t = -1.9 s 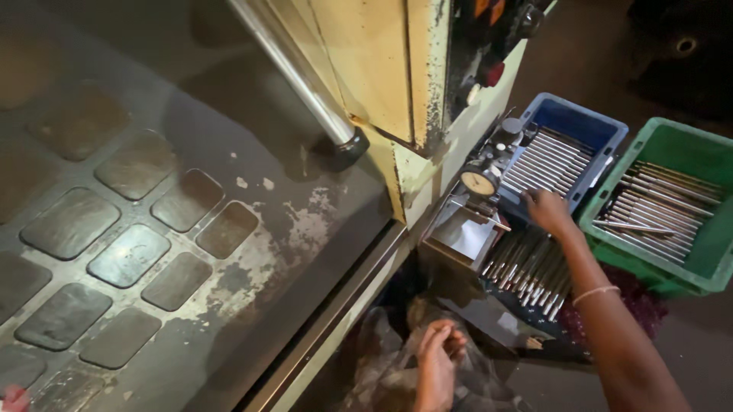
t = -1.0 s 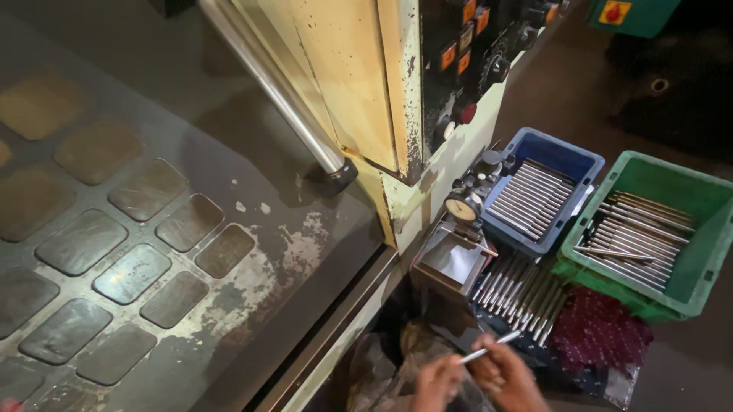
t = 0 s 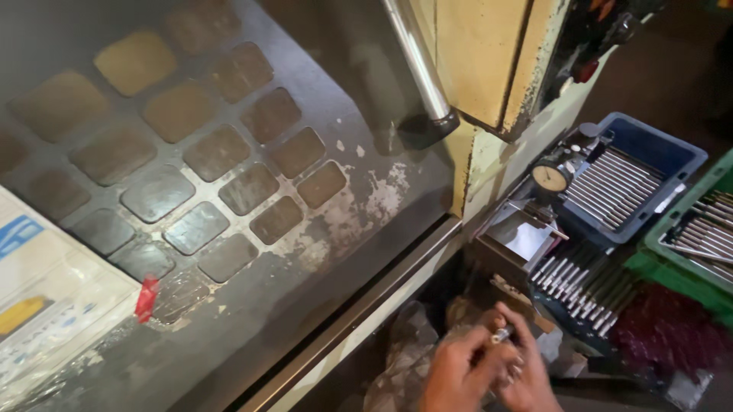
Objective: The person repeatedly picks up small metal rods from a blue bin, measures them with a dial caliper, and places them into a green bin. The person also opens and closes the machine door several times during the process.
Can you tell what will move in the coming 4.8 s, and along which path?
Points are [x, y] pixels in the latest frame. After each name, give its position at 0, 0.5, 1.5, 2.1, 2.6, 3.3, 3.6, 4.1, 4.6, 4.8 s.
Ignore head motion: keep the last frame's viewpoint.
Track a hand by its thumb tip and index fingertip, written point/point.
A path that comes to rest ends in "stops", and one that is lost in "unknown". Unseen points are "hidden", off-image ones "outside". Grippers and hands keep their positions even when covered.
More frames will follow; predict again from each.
small steel rod: [502, 340] [509, 334] [492, 325] [503, 339] [505, 342] [504, 339] [500, 340] [498, 334] [509, 318] [518, 310]
left hand: [499, 350]/[494, 350] [460, 334]/[467, 338] [435, 318]/[443, 333] [446, 329]/[451, 343] [447, 331]/[455, 347] [445, 325]/[454, 344] [441, 322]/[450, 345] [440, 320]/[450, 336] [447, 318]/[452, 346] [455, 323]/[438, 334]
right hand: [507, 307]/[502, 324] [492, 315]/[479, 331] [503, 303]/[472, 315] [509, 316]/[480, 330] [511, 318]/[483, 335] [505, 314]/[480, 330] [499, 315]/[473, 329] [499, 313]/[473, 320] [513, 302]/[483, 305] [523, 287]/[489, 293]

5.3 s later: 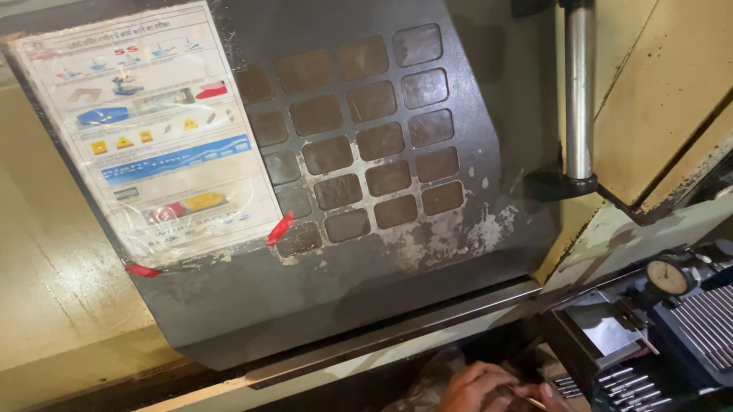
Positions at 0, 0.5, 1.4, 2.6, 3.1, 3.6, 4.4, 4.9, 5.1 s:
small steel rod: [531, 401] outside outside hidden [563, 345] [446, 210] [434, 193] stops
left hand: [513, 399]/[514, 379] outside/[523, 404] outside/[520, 409] [505, 402]/[501, 404] [437, 308]/[441, 298] [374, 220]/[354, 191] [381, 205]/[352, 175] [397, 221]/[355, 178] [398, 221]/[354, 179]
right hand: [528, 358]/[502, 366] [529, 373]/[501, 385] [534, 374]/[499, 393] [561, 359]/[521, 376] [549, 328]/[547, 315] [432, 199]/[436, 182] [425, 184]/[425, 169] stops

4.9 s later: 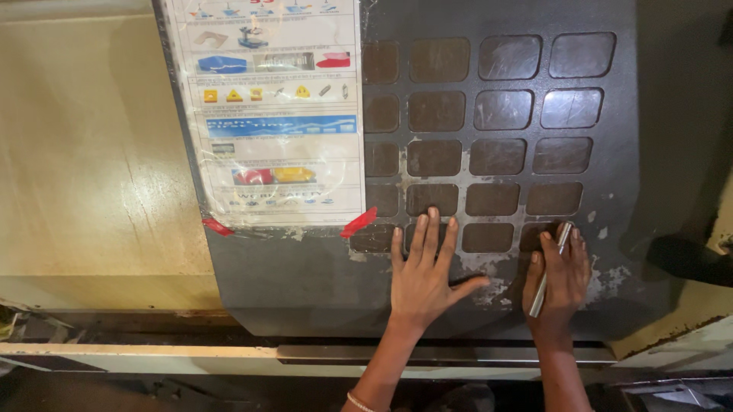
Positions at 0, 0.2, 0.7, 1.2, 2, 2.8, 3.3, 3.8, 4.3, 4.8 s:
small steel rod: [551, 270] [551, 271] [550, 279] [546, 279] [548, 283] [545, 282] [545, 282] [543, 295] outside outside
left hand: [488, 285]/[451, 220] [488, 285]/[451, 222] [479, 277]/[449, 226] [476, 277]/[448, 226] [474, 279]/[447, 230] [474, 278]/[447, 229] [474, 277]/[447, 229] [473, 281]/[446, 232] [566, 365]/[559, 318] outside
right hand: [539, 254]/[545, 236] [539, 256]/[544, 239] [538, 262]/[544, 243] [535, 263]/[542, 244] [536, 266]/[543, 247] [535, 265]/[541, 247] [535, 266]/[540, 247] [536, 276]/[541, 258] [668, 404]/[637, 367] outside

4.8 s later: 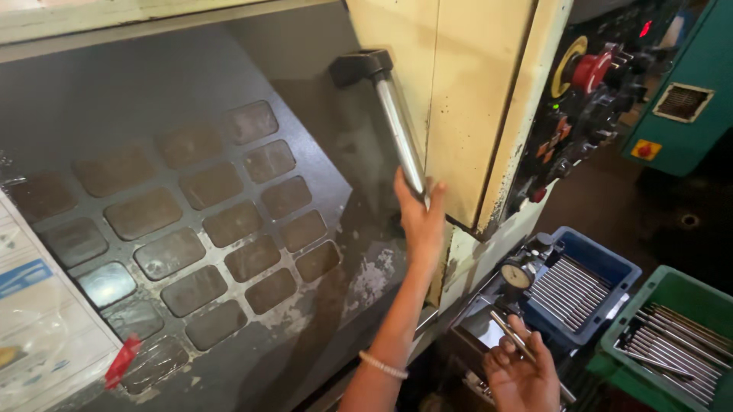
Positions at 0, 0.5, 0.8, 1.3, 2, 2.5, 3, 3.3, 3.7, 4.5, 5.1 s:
small steel rod: [531, 356] [505, 356] [506, 383] [508, 390] [508, 390] [506, 387] stops
left hand: [435, 184]/[406, 168] [430, 183]/[409, 177] [425, 188]/[407, 182] stops
right hand: [539, 333]/[512, 316] [508, 334]/[480, 321] [509, 356]/[476, 340] [514, 367]/[481, 352] [513, 368]/[481, 352] [510, 367]/[480, 350] [510, 365]/[482, 351] [507, 365]/[480, 354] [504, 362]/[474, 347] stops

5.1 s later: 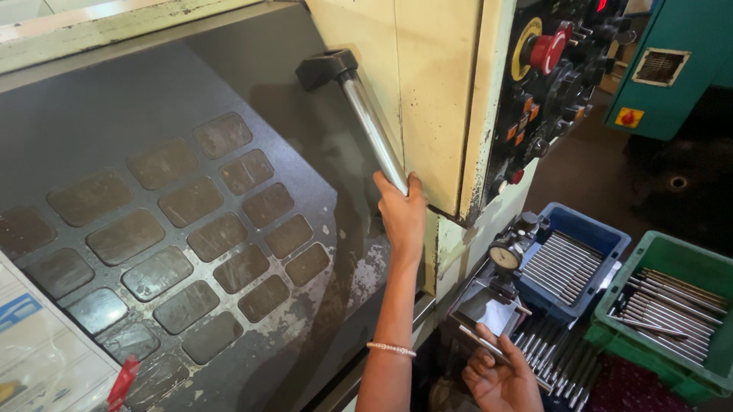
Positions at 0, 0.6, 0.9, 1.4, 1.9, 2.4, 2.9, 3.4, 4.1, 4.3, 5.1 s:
grey sliding machine door with handle: [158, 271] [158, 271] [158, 271] [158, 271] [158, 271] [80, 319] outside outside outside outside outside
small steel rod: [504, 357] [506, 366] [504, 365] [503, 365] [501, 366] [488, 371] [457, 373] [364, 368] [96, 309] [100, 296] [95, 289]
small steel rod: hidden hidden hidden hidden hidden hidden hidden [173, 286] [173, 286] [171, 282] [186, 275]
left hand: [412, 174]/[395, 174] [412, 178]/[394, 176] [411, 179]/[393, 178] [412, 179]/[393, 177] [410, 180]/[392, 179] [377, 201]/[360, 201] [253, 282]/[245, 284] [40, 403]/outside outside outside outside
right hand: [505, 335]/[477, 325] [504, 339]/[478, 328] [503, 339]/[477, 328] [504, 340]/[478, 329] [502, 341]/[476, 329] [491, 342]/[466, 330] [465, 343]/[441, 335] [384, 333]/[362, 335] [114, 283]/[113, 294] [114, 272]/[118, 284] [113, 270]/[114, 287]

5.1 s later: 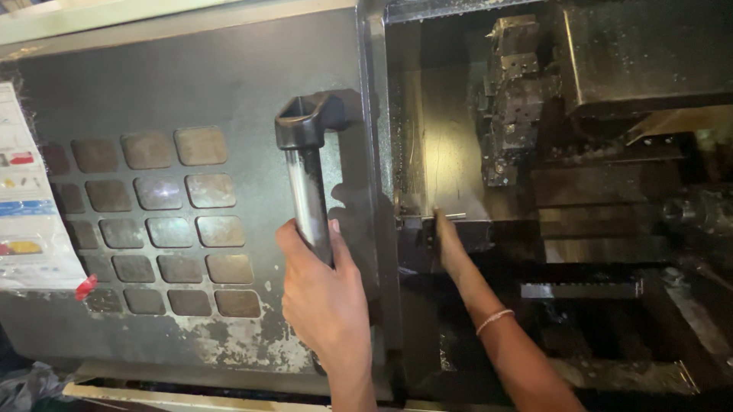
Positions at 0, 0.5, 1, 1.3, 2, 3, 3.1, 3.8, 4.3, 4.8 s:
grey sliding machine door with handle: [123, 232] [124, 236] [134, 228] [132, 230] [112, 250] [127, 333] [148, 341] [474, 330] [613, 244] [630, 239]
small steel rod: [441, 225] [444, 221] [448, 215] [446, 215] [434, 234] [667, 387] [667, 387] hidden hidden hidden
small steel rod: [444, 216] [459, 225] [465, 223] [461, 227] [447, 230] outside outside outside outside outside
left hand: [333, 227]/[299, 232] [337, 227]/[305, 233] [346, 220]/[313, 223] [344, 223]/[308, 225] [335, 250]/[303, 253] outside outside outside outside outside
right hand: [435, 199]/[424, 213] [445, 220]/[450, 221] [450, 214]/[452, 215] [447, 214]/[451, 217] [442, 214]/[440, 219] outside outside outside unknown

